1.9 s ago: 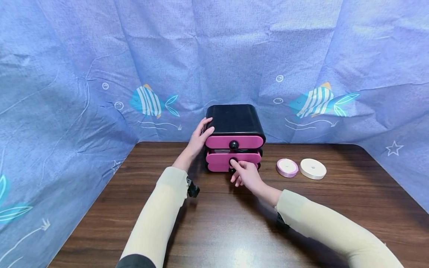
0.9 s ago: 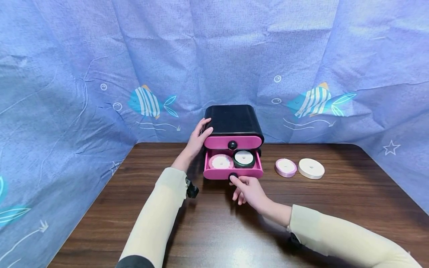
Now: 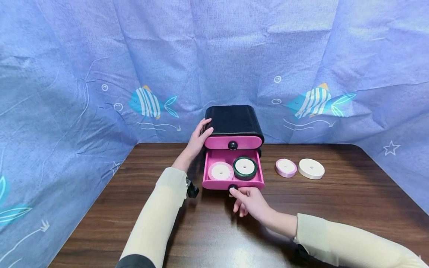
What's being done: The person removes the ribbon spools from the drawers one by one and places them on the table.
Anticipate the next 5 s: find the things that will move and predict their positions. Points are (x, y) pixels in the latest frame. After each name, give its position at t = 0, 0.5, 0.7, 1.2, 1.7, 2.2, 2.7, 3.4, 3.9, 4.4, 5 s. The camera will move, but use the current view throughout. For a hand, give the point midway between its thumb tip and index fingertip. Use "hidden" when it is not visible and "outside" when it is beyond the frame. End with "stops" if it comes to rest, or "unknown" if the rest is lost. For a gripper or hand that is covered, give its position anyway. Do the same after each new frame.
dark green ribbon spool: (245, 167) (245, 167) (245, 167) (245, 167) (245, 167) (245, 167) (244, 168) (244, 165) (253, 162) (273, 163) (295, 171)
right hand: (230, 195) (231, 198) (231, 201) (243, 175) (252, 159) (245, 166) (242, 169) (244, 166) (252, 163) (272, 164) (294, 173)

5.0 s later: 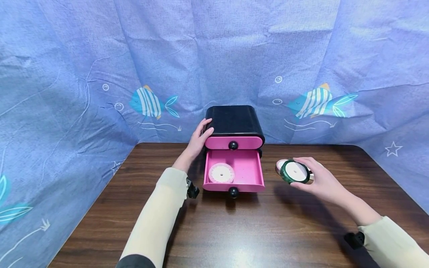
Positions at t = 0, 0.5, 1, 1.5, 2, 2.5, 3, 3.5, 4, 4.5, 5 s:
dark green ribbon spool: (295, 172) (297, 180) (295, 186) (294, 188) stops
right hand: (294, 173) (295, 181) (294, 187) (292, 189) (294, 185) (278, 175) (248, 170) (231, 173) (221, 174) stops

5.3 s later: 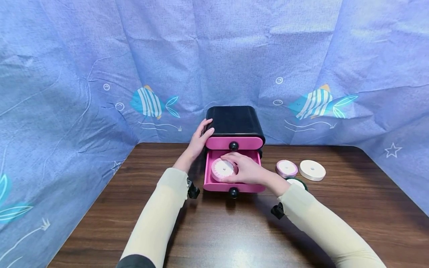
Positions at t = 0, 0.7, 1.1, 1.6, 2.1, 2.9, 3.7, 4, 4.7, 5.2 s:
light pink ribbon spool: (224, 169) (235, 169) (247, 168) (269, 167) (295, 168) (326, 180) (324, 190) stops
right hand: (221, 170) (232, 169) (244, 169) (267, 168) (295, 168) (326, 180) (323, 191) (323, 191) (288, 187) (255, 207)

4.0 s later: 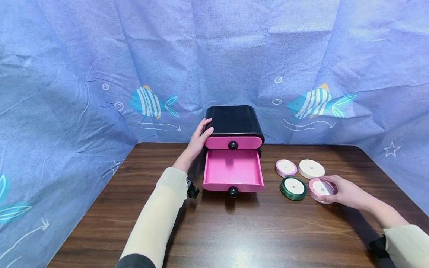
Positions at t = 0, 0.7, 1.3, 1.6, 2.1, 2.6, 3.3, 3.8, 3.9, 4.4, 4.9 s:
pink drawer with black knob: (233, 184) (233, 184) (233, 184) (233, 184) (233, 184) (233, 184) (234, 175) (234, 170) (234, 166) (233, 158) (233, 155)
right hand: (322, 190) (287, 186) (254, 206) (238, 208) (230, 203) (229, 198) (231, 189) (231, 183) (231, 179) (229, 168) (229, 163)

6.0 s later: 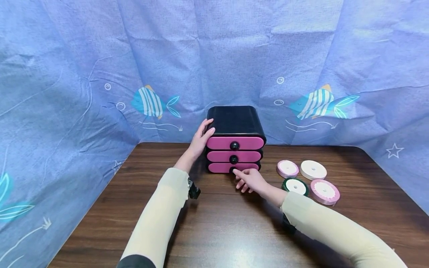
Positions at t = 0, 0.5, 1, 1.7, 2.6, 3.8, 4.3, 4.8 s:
pink drawer with black knob: (233, 167) (234, 167) (233, 168) (233, 178) (234, 185) (233, 194) stops
right hand: (235, 176) (233, 175) (232, 175) (232, 189) (234, 197) (233, 209) (237, 193) (247, 180)

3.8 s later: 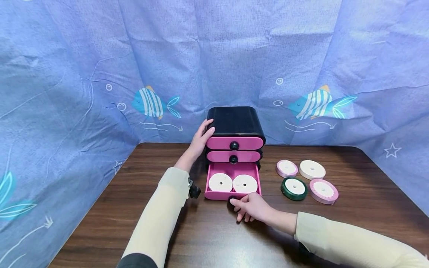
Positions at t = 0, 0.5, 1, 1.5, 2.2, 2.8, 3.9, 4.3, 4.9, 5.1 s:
white spool of magenta ribbon: (245, 185) (245, 185) (245, 185) (245, 185) (244, 183) (244, 183) (250, 178) (260, 178) (276, 179) (284, 185)
white ribbon spool: (221, 183) (221, 183) (221, 183) (221, 183) (221, 183) (221, 183) (227, 182) (230, 183) stops
right hand: (233, 208) (236, 192) (246, 179) (246, 184) (244, 185) (244, 186) (251, 180) (260, 179) (278, 185) (286, 190)

